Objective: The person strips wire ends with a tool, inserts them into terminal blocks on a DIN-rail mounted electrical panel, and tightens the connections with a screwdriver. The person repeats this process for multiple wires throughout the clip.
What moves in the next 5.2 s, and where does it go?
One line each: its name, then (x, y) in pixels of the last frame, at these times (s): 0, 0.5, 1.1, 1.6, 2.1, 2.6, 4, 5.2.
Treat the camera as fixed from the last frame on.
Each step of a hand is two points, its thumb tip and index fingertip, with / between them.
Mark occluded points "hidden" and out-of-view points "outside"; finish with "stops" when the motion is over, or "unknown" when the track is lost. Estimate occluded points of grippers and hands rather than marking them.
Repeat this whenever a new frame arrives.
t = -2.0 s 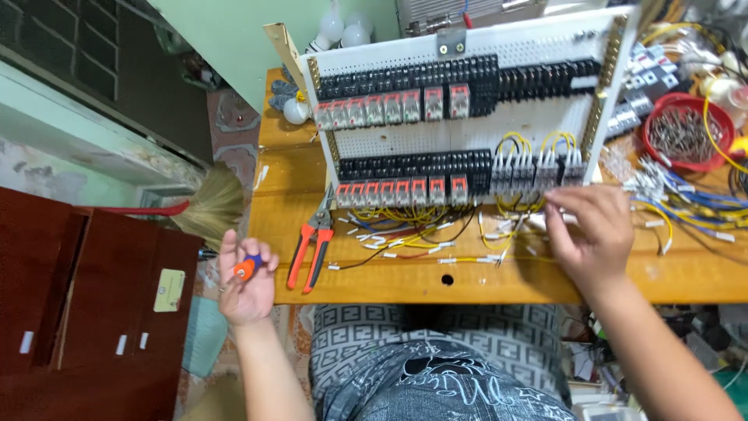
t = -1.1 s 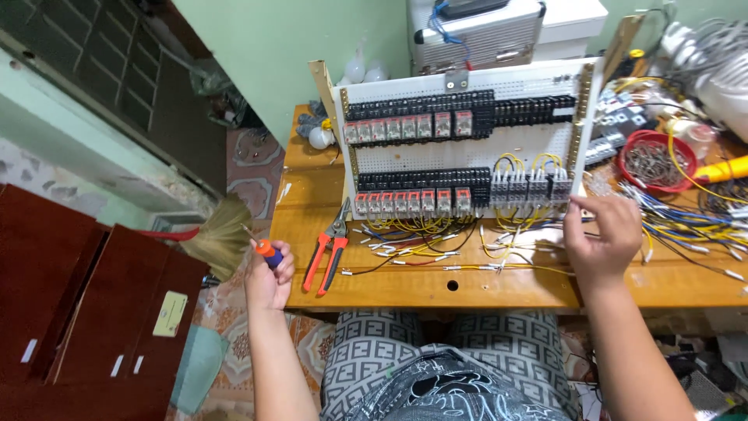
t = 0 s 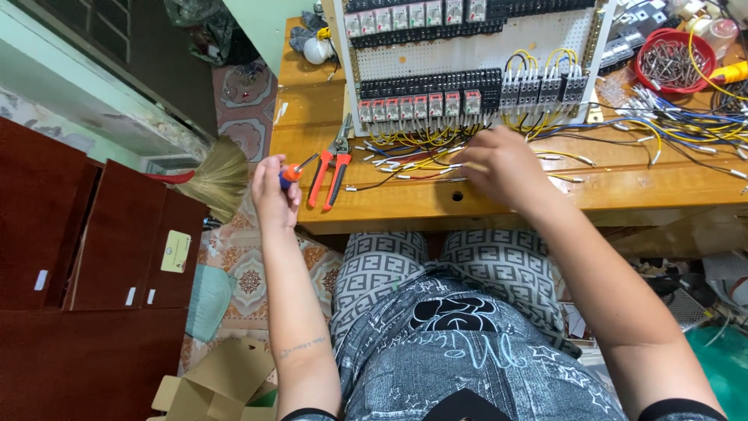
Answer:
orange and blue screwdriver: (291, 174) (294, 180) (285, 194) (296, 218) (397, 279) hidden (445, 301) (441, 260)
short black wire with white ferrules: (378, 185) (378, 185) (371, 162) (377, 161) (435, 239) (453, 246) (469, 282) (470, 250)
left hand: (271, 160)/(281, 160) (273, 159)/(281, 160) (260, 162)/(267, 158) (292, 168)/(293, 149) (431, 247)/(431, 235) (446, 275)/(449, 269) (491, 298)/(481, 293) (477, 257)/(472, 258)
right hand: (461, 171)/(460, 164) (382, 190)/(382, 180) (369, 165)/(374, 164) (384, 165)/(375, 149) (447, 254)/(440, 247) (474, 246)/(469, 239) (477, 297)/(477, 281) (482, 251)/(470, 251)

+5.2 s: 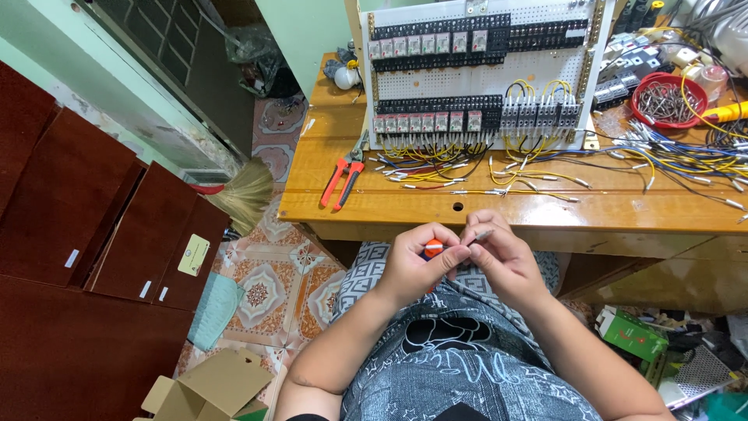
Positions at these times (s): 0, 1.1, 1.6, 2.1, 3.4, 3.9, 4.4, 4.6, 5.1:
orange and blue screwdriver: (434, 249) (439, 266) (432, 253) (433, 256) (421, 246) (426, 244) (434, 255) stops
left hand: (467, 248)/(462, 251) (472, 252)/(467, 249) (466, 252)/(464, 228) (471, 260)/(469, 228) (454, 243)/(441, 239) (459, 245)/(449, 239) (463, 249)/(459, 233) (461, 249)/(464, 243) (465, 260)/(465, 253)
right hand: (472, 244)/(462, 245) (475, 240)/(473, 229) (469, 243)/(471, 222) (467, 249)/(476, 222) (456, 255)/(463, 230) (457, 252)/(458, 239) (463, 238)/(463, 231) (472, 240)/(469, 237) (478, 263)/(471, 259)

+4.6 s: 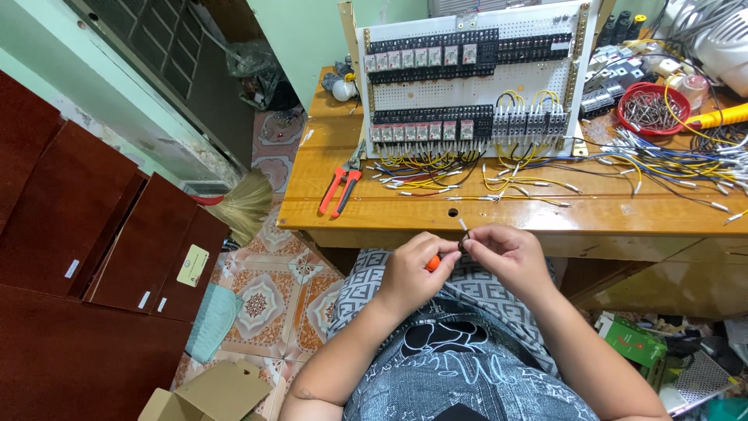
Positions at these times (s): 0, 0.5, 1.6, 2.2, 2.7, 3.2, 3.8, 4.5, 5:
orange and blue screwdriver: (432, 263) (434, 262) (427, 255) (431, 256) (422, 254) (427, 259) (419, 260) (391, 317) (419, 280)
short black wire with white ferrules: (464, 241) (464, 260) (468, 243) (467, 243) (447, 254) (458, 245) (455, 249) (494, 226) (431, 268)
left hand: (457, 253)/(460, 247) (461, 264)/(461, 257) (467, 259)/(459, 247) (466, 258)/(459, 247) (456, 252)/(445, 253) (462, 251)/(455, 254) (453, 249)/(450, 243) (376, 314)/(389, 299) (431, 283)/(442, 265)
right hand: (468, 244)/(465, 241) (474, 266)/(467, 262) (472, 247)/(470, 247) (470, 242)/(465, 239) (451, 260)/(451, 260) (469, 243)/(466, 241) (461, 251)/(461, 243) (501, 223)/(499, 218) (438, 264)/(437, 255)

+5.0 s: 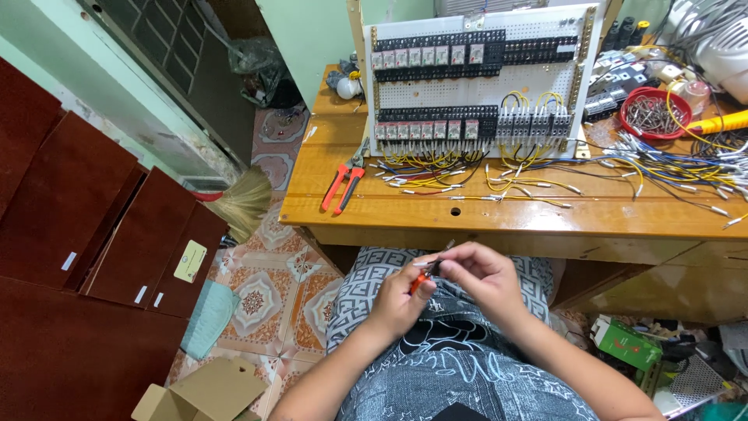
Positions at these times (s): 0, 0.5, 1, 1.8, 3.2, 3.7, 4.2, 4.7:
orange and blue screwdriver: (421, 280) (434, 267) (439, 270) (455, 310) (436, 290) (446, 290) (452, 295) (451, 280)
short black wire with white ferrules: (434, 268) (435, 274) (442, 281) (456, 324) (444, 288) (451, 292) (461, 283) (461, 272)
left hand: (433, 282)/(444, 265) (429, 265)/(435, 285) (438, 274)/(435, 282) (450, 317)/(450, 341) (441, 295)/(436, 285) (445, 307)/(442, 301) (457, 305)/(438, 304) (451, 280)/(442, 285)
right hand: (440, 264)/(440, 255) (442, 277)/(440, 265) (453, 299)/(452, 309) (478, 338)/(486, 346) (454, 296)/(449, 301) (462, 288)/(458, 290) (471, 277)/(470, 275) (464, 268)/(469, 267)

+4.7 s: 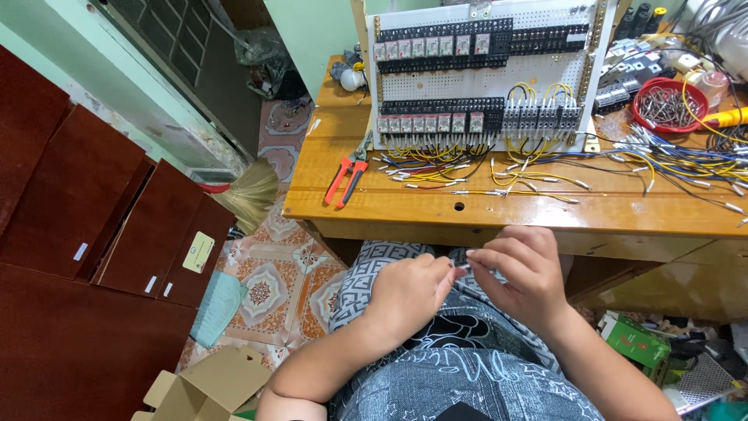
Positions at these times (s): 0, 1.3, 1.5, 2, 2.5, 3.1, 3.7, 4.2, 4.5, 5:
orange and blue screwdriver: (456, 271) (465, 280) (456, 270) (458, 277) (459, 283) (453, 282) (451, 266) (461, 256) stops
left hand: (456, 272)/(446, 277) (465, 285)/(456, 276) (458, 272)/(451, 271) (451, 268)/(452, 291) (451, 265)/(449, 286) (453, 266)/(455, 304) (454, 270)/(447, 257) (452, 262)/(461, 250) (454, 260)/(459, 259) (455, 267)/(461, 252)
right hand: (469, 260)/(473, 259) (483, 263)/(477, 259) (473, 276)/(469, 285) (480, 300)/(485, 315) (476, 299)/(478, 291) (471, 275)/(463, 259) (475, 262)/(472, 251) (469, 258)/(468, 246) (464, 259)/(463, 248) (466, 265)/(467, 255)

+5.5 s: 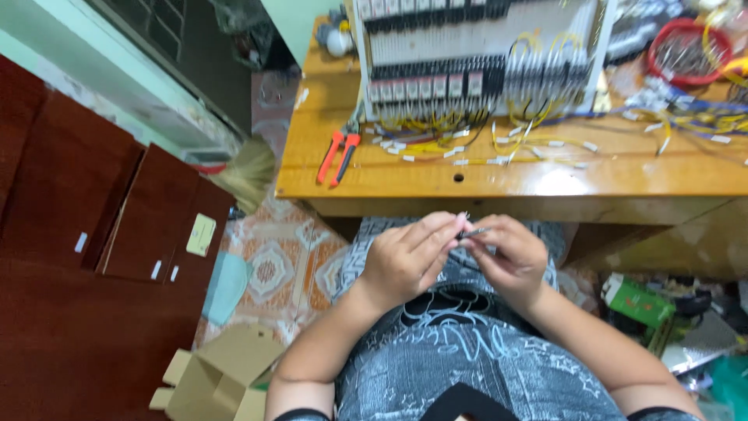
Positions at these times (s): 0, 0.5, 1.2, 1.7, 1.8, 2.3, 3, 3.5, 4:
orange and blue screwdriver: (464, 235) (462, 242) (452, 238) (444, 246) (446, 250) (473, 247) (472, 181) (424, 137) (456, 136)
short black wire with white ferrules: (464, 230) (464, 237) (454, 237) (451, 234) (454, 237) (479, 236) (484, 188) (523, 115) (499, 134)
left hand: (455, 241)/(463, 223) (452, 247)/(469, 217) (448, 237)/(464, 222) (441, 232)/(445, 229) (444, 234)/(444, 228) (470, 235)/(467, 230) (479, 186)/(492, 155) (450, 132)/(455, 115) (485, 128)/(487, 122)
right hand: (458, 241)/(469, 241) (461, 245)/(463, 244) (455, 242)/(457, 241) (451, 242)/(450, 228) (456, 245)/(451, 231) (476, 250)/(475, 227) (482, 220)/(483, 191) (529, 116)/(531, 94) (508, 148)/(505, 134)

